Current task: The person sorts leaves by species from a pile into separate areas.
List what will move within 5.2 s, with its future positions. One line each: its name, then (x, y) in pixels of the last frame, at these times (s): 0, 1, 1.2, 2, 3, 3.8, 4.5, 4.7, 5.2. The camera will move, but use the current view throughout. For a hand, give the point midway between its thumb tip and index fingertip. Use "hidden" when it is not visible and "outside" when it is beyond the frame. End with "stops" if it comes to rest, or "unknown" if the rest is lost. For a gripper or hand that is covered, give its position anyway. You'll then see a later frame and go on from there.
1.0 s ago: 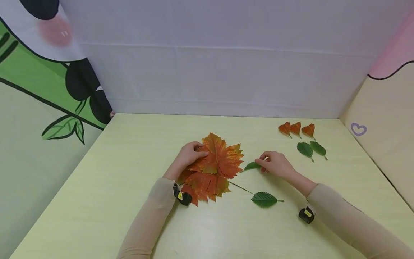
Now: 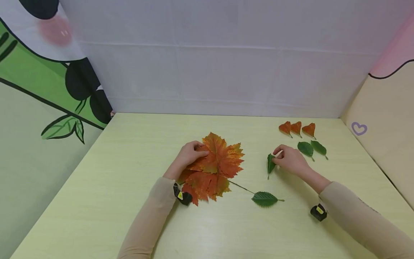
narrow green leaf: (270, 164) (294, 148) (294, 148) (288, 147) stops
broad green leaf: (264, 199) (264, 199) (264, 199) (264, 199) (264, 199) (265, 188) (272, 155) (274, 150) (277, 147)
right hand: (267, 157) (288, 143) (288, 142) (280, 150) (259, 190) (261, 184) (269, 154) (271, 149) (274, 146)

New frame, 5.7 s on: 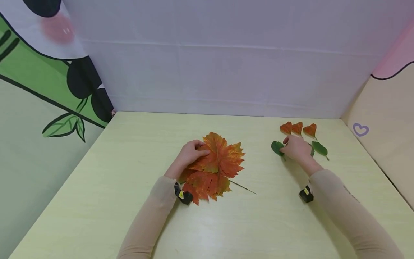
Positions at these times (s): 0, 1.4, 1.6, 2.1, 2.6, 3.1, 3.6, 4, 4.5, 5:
yellow-orange maple leaf: (218, 153) (212, 136) (207, 131) (186, 125) (163, 124) (149, 123) (145, 128) (145, 132) stops
red-orange maple leaf: (215, 176) (215, 176) (215, 176) (212, 169) (213, 169) (214, 169) (214, 168) (217, 167) stops
left hand: (202, 148) (195, 129) (189, 125) (168, 119) (145, 118) (132, 115) (127, 121) (125, 124) (124, 123) (143, 126)
right hand: (276, 147) (234, 159) (226, 158) (213, 159) (214, 159) (215, 158) (217, 157) (221, 158) (223, 161) (224, 160)

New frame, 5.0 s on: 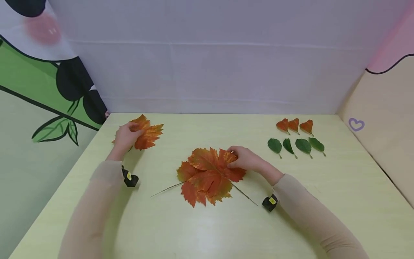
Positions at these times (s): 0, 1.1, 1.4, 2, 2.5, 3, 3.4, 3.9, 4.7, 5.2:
red-orange maple leaf: (197, 187) (198, 184) (198, 183) (198, 179) (190, 166) (183, 149) (178, 139) (177, 133) (180, 135) (181, 135)
red-orange maple leaf: (215, 168) (215, 168) (216, 168) (218, 166) (224, 161) (228, 159) (228, 158) (228, 159) (227, 160) (227, 148)
left hand: (137, 128) (193, 157) (195, 157) (192, 156) (183, 149) (167, 137) (159, 130) (156, 127) (153, 129) (155, 130)
right hand: (221, 160) (221, 159) (222, 159) (225, 158) (229, 151) (232, 148) (233, 149) (233, 149) (232, 149) (231, 137)

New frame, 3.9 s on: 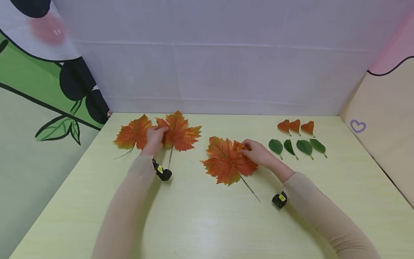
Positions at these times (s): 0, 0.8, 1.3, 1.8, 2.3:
red-orange maple leaf: (229, 160) (228, 161) (228, 148) (231, 133) hidden
right hand: (234, 150) (233, 149) (233, 137) (237, 125) unknown

